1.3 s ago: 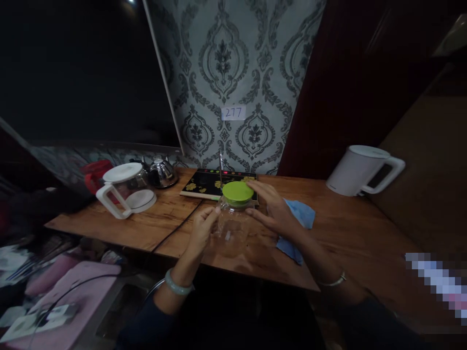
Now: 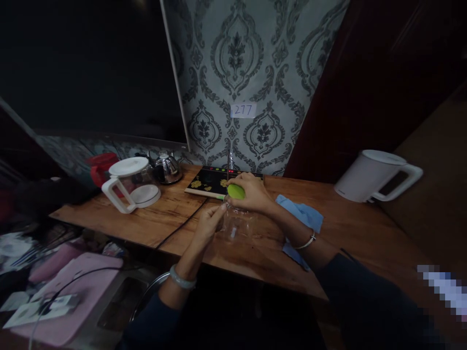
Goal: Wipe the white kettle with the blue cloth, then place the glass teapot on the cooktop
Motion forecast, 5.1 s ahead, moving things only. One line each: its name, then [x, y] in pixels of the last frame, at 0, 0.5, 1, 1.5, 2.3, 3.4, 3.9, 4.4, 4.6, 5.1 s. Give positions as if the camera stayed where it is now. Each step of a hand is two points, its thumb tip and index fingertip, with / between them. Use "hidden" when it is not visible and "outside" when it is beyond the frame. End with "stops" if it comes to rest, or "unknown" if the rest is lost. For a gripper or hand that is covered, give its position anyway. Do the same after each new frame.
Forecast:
clear glass teapot: [237, 222] [236, 221] [238, 222] [237, 222] [238, 223] [241, 222] [241, 222] [241, 219] [239, 212] [237, 208]
round green lid: [238, 192] [237, 192] [239, 193] [242, 198] [245, 196] [274, 205] [266, 219] [274, 222] stops
left hand: [226, 206]/[217, 221] [225, 205]/[217, 221] [219, 211]/[231, 197] [220, 214]/[234, 198] [222, 212]/[233, 198] [219, 213]/[228, 196] [223, 217]/[222, 201] [234, 228]/[227, 209] [229, 236]/[221, 216] [236, 220]/[220, 201]
right hand: [228, 199]/[226, 186] [227, 201]/[226, 186] [227, 200]/[230, 188] [233, 210]/[226, 194] [236, 206]/[228, 190] [278, 194]/[269, 193] [259, 222]/[260, 210] [253, 227]/[255, 208] [252, 216]/[253, 202] [244, 228]/[250, 208]

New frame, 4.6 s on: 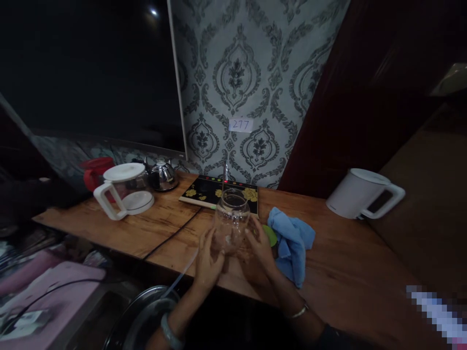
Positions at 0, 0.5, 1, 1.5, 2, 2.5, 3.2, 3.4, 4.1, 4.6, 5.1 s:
clear glass teapot: [232, 224] [231, 219] [230, 218] [226, 216] stops
round green lid: [269, 235] [269, 235] [269, 235] [269, 235] [269, 235] [261, 239] [211, 257] [189, 237] [189, 244] stops
left hand: [221, 248]/[215, 227] [229, 232]/[215, 211] [228, 232]/[210, 211] [225, 234]/[209, 214] [225, 239]/[210, 218] [226, 240]/[211, 218] [206, 249]/[205, 240] [188, 229]/[184, 226] [179, 235]/[181, 235] [198, 197]/[205, 193] [207, 184]/[213, 182]
right hand: [245, 229]/[247, 214] [237, 241]/[244, 220] [235, 244]/[238, 226] [231, 235]/[236, 219] [251, 240]/[246, 227] [257, 243]/[260, 227] [224, 277]/[223, 245] [278, 241]/[280, 226] [263, 231]/[258, 223] [259, 235]/[256, 239] [258, 234]/[255, 239]

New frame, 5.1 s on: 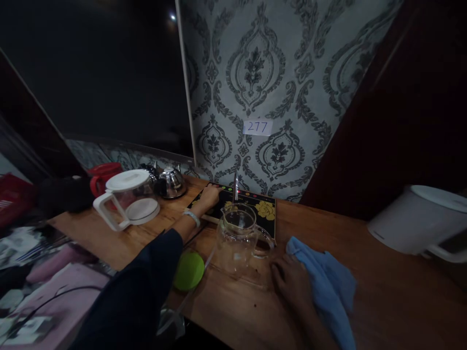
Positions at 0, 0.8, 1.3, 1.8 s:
left hand: [216, 194]/[223, 191] [224, 191]/[222, 186] [229, 189]/[227, 183] [225, 190]/[223, 184]

